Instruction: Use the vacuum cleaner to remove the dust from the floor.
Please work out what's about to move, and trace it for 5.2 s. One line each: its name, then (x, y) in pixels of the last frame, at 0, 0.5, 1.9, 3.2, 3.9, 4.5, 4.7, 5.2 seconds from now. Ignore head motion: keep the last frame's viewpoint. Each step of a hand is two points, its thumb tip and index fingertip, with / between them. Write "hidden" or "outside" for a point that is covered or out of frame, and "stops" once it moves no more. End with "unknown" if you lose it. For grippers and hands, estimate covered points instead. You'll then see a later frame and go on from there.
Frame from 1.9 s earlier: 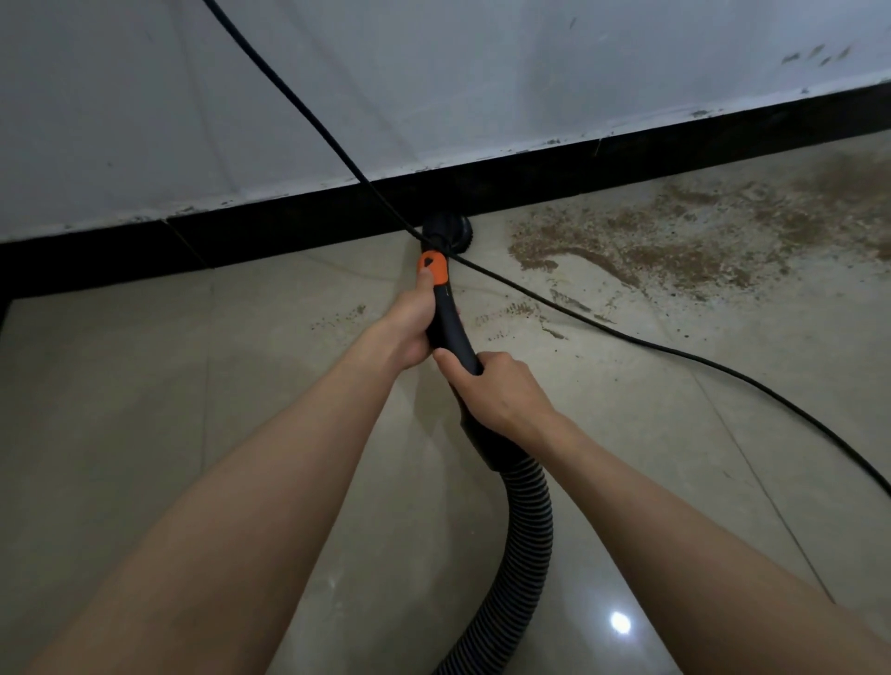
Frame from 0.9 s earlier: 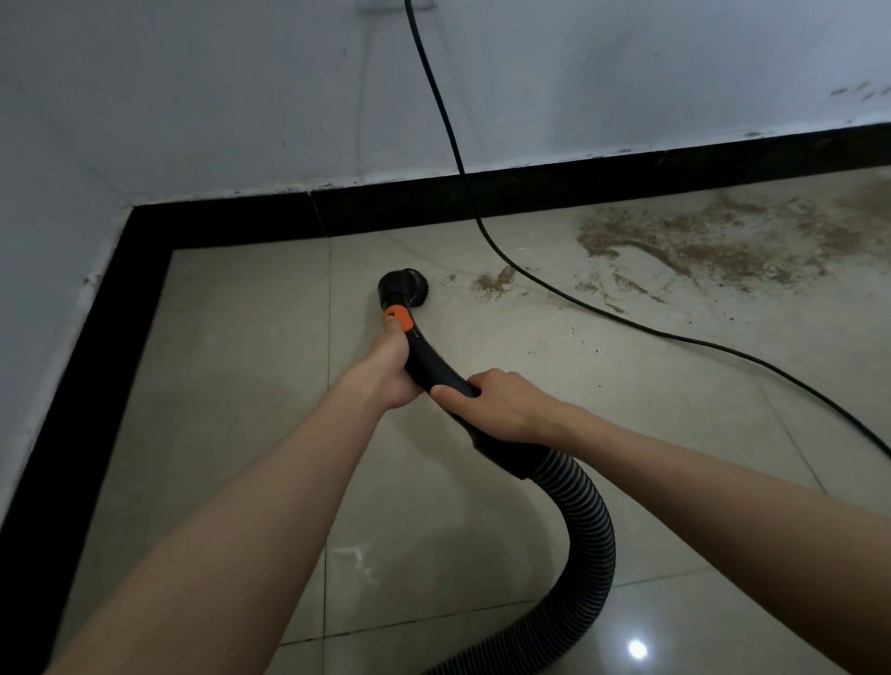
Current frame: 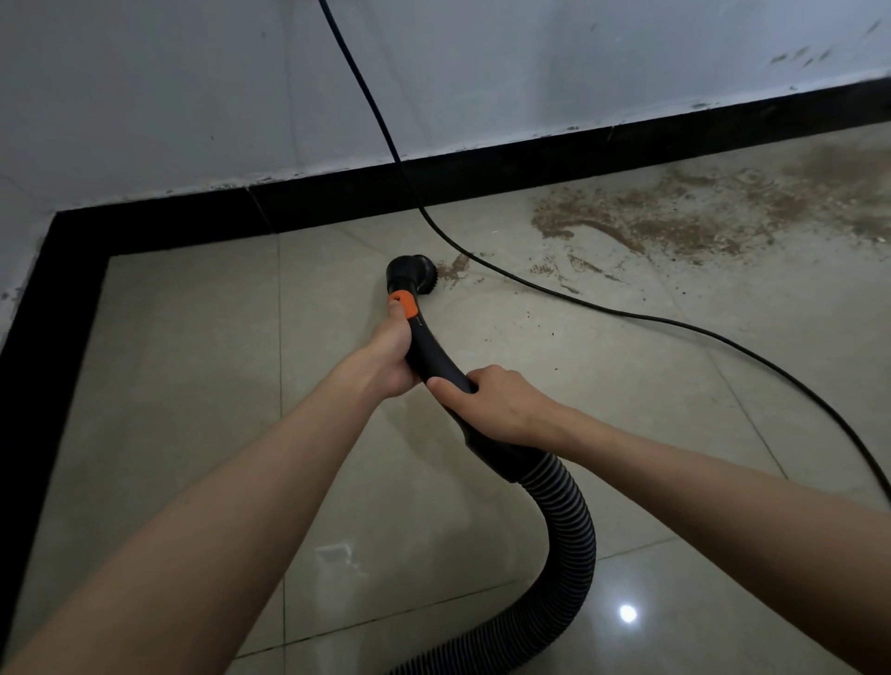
black vacuum hose handle with orange collar and brush nozzle: (426, 351) (441, 331) (374, 387) (485, 358) (473, 443) (516, 450) (532, 413) (562, 474)
left hand: (405, 297)/(435, 331) (416, 281)/(443, 314) (333, 334)/(365, 358) (460, 302)/(478, 331) (441, 366)/(460, 398) (481, 373)/(493, 401) (507, 340)/(513, 370) (532, 386)/(543, 420)
right hand: (426, 374)/(462, 411) (437, 350)/(468, 387) (375, 408)/(421, 431) (482, 382)/(513, 425) (473, 478)/(512, 519) (516, 489)/(555, 539) (531, 443)/(566, 494) (560, 512)/(597, 568)

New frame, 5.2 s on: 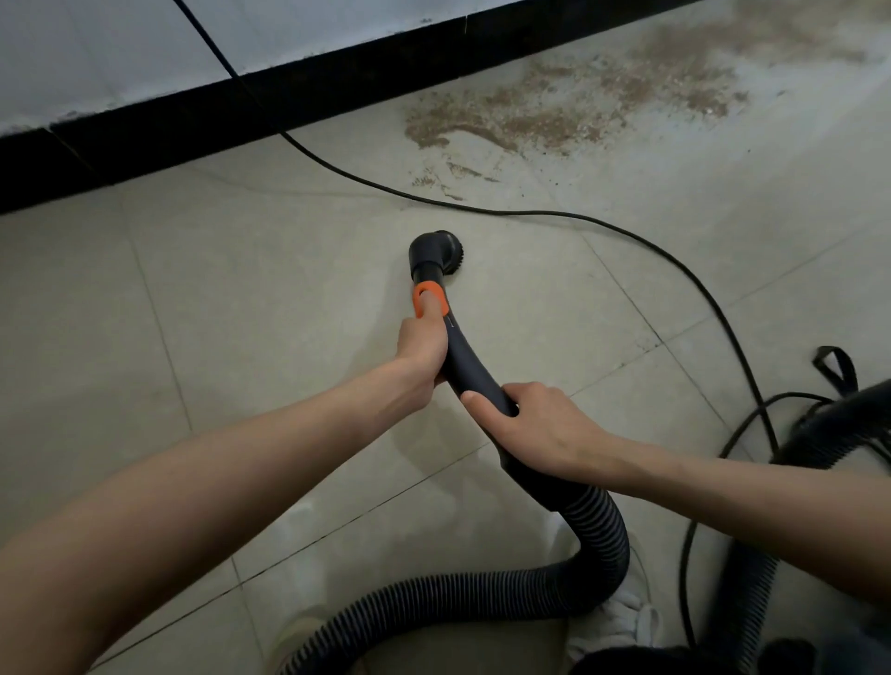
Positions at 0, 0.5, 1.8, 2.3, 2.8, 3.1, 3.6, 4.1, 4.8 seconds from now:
black vacuum hose handle with orange collar and brush nozzle: (464, 362) (423, 317) (421, 237) (438, 244) (475, 292) (507, 301) (488, 303) (538, 335) (465, 350)
left hand: (426, 291)/(446, 323) (390, 257)/(405, 284) (397, 180)/(411, 214) (415, 184)/(428, 220) (452, 227)/(460, 261) (486, 234)/(492, 265) (463, 234)/(469, 267) (542, 261)/(541, 295) (525, 298)/(508, 326)
right hand: (460, 389)/(499, 426) (425, 340)/(463, 378) (420, 250)/(445, 287) (437, 257)/(462, 294) (476, 310)/(503, 347) (504, 319)/(531, 358) (487, 323)/(516, 361) (528, 351)/(532, 393) (590, 310)/(572, 332)

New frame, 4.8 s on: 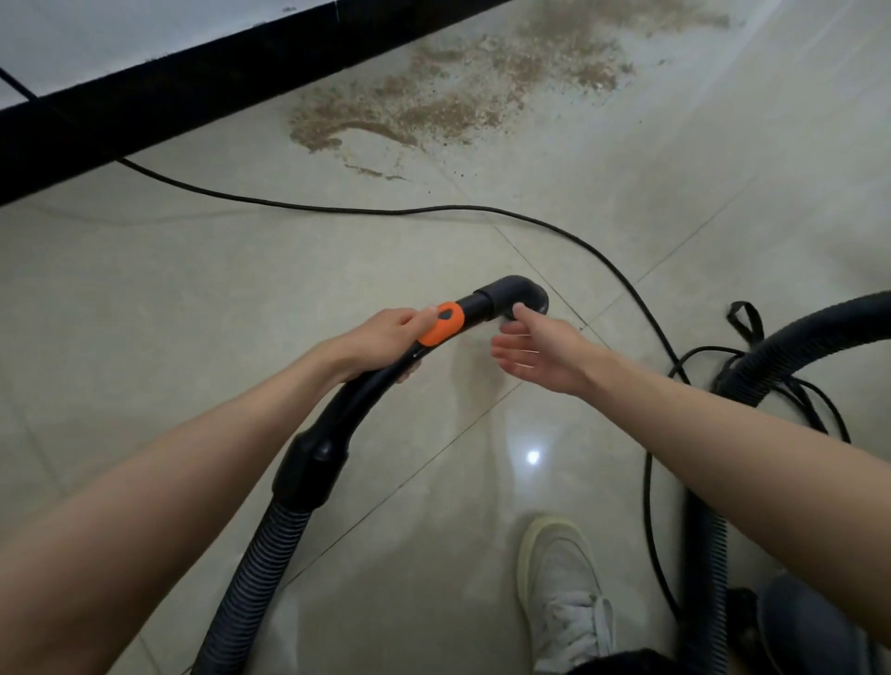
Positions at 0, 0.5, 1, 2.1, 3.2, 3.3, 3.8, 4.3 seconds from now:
black vacuum hose handle with orange collar and brush nozzle: (384, 373) (409, 376) (396, 360) (320, 351) hidden hidden hidden hidden
left hand: (440, 307)/(427, 338) (468, 310)/(452, 341) (469, 302)/(450, 337) (391, 293)/(374, 328) unknown
right hand: (509, 308)/(495, 332) (519, 297)/(510, 315) (521, 304)/(510, 313) (453, 292)/(441, 305) unknown

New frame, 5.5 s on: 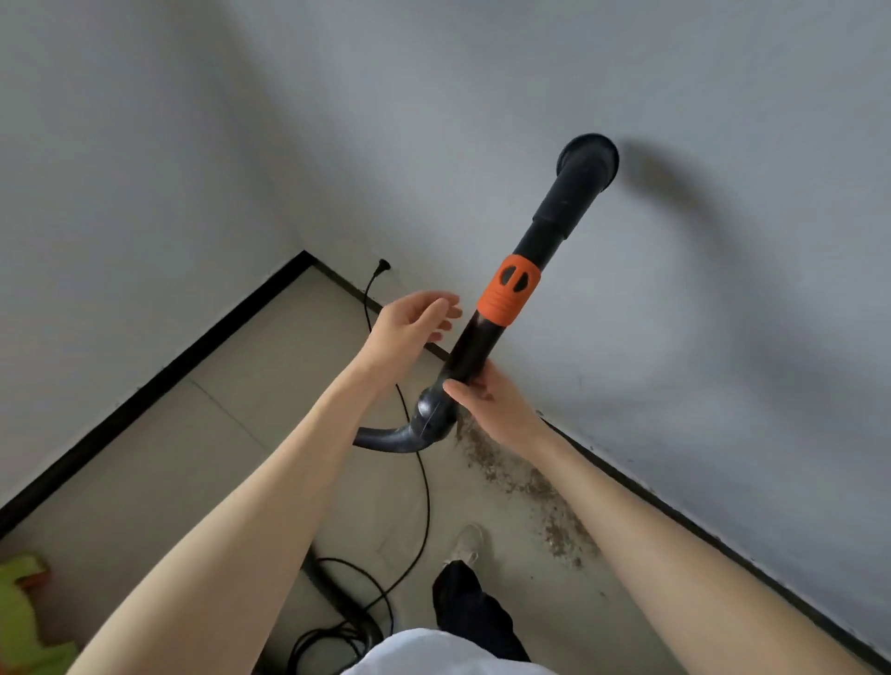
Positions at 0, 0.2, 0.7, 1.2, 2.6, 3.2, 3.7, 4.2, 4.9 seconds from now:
black vacuum hose handle with orange collar and brush nozzle: (471, 351) (497, 361) (542, 430) (672, 467) outside (482, 567) (473, 537) (455, 509) (449, 519)
left hand: (439, 307)/(456, 303) (376, 446)/(406, 406) (516, 615)/(511, 564) (612, 646)/(600, 596) (601, 656)/(614, 571) (447, 497)/(462, 505) (446, 499)/(452, 502) (437, 480)/(449, 488) (436, 492)/(446, 504)
right hand: (442, 382)/(446, 358) (466, 395)/(470, 368) (524, 443)/(522, 454) (657, 507)/(661, 484) (811, 583)/(799, 546) (481, 617)/(491, 597) (474, 562)/(484, 555) (455, 527)/(465, 524) (453, 539)/(463, 532)

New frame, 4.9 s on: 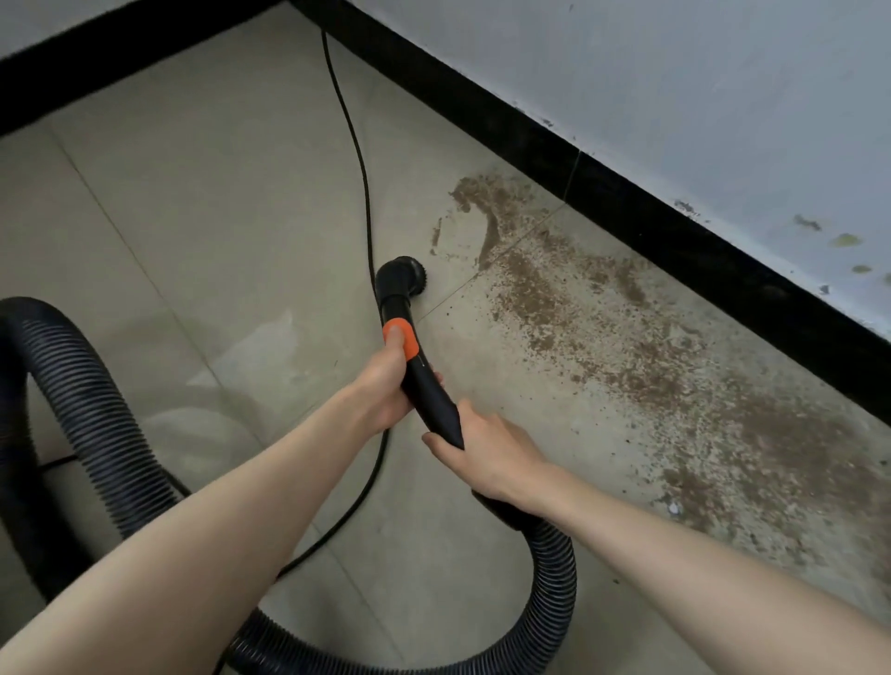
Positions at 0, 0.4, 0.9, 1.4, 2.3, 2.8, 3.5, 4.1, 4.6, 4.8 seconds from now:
black vacuum hose handle with orange collar and brush nozzle: (425, 390) (400, 424) (447, 419) (448, 326) (446, 299) (463, 234) (491, 237) (534, 283) (572, 321) (543, 291)
left hand: (405, 324)/(424, 357) (377, 363)/(388, 386) (423, 352)/(440, 384) (425, 269)/(452, 298) (429, 240)/(454, 275) (454, 175)/(464, 213) (498, 176)/(504, 214) (545, 222)/(550, 269) (589, 255)/(592, 301) (557, 221)/(562, 266)
right hand: (422, 433)/(454, 426) (401, 476)/(429, 465) (441, 465)/(472, 452) (435, 355)/(463, 366) (454, 330)/(480, 348) (459, 253)/(476, 280) (480, 256)/(490, 286) (520, 303)/(531, 334) (554, 343)/(567, 376) (521, 310)/(535, 343)

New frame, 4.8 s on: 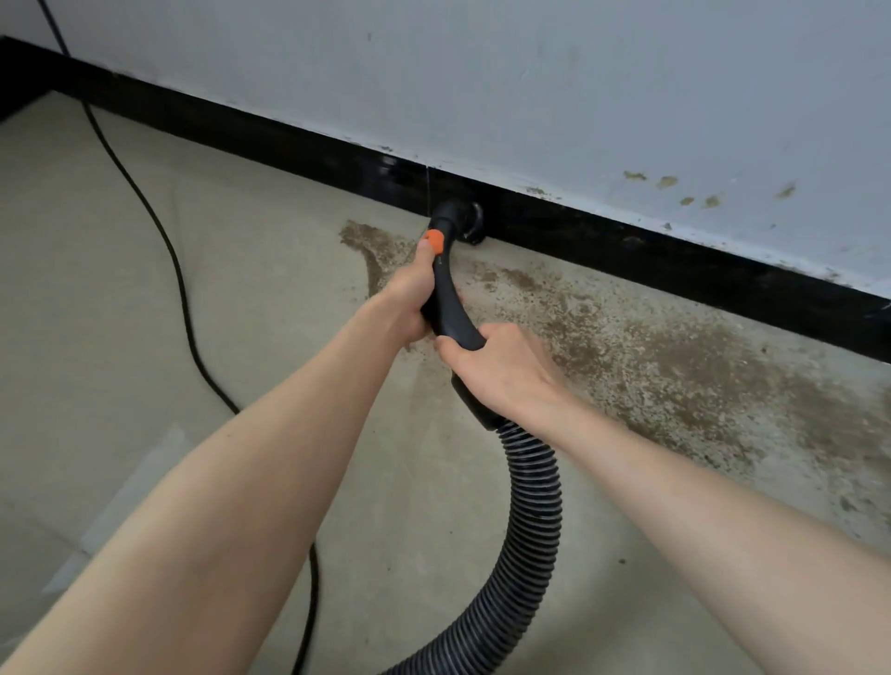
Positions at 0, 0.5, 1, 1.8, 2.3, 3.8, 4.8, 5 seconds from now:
black vacuum hose handle with orange collar and brush nozzle: (447, 306) (299, 291) (340, 298) (498, 338) (532, 350) (325, 341) (429, 331) (477, 348)
left hand: (434, 236)/(455, 277) (283, 231)/(311, 267) (330, 234)/(351, 271) (491, 266)/(495, 309) (527, 275)/(527, 316) (322, 268)/(336, 306) (419, 253)/(423, 290) (469, 267)/(469, 306)
right hand: (433, 332)/(460, 360) (289, 311)/(324, 328) (326, 319)/(355, 342) (496, 365)/(519, 402) (530, 377)/(546, 416) (311, 365)/(346, 391) (417, 353)/(434, 382) (466, 371)/(483, 402)

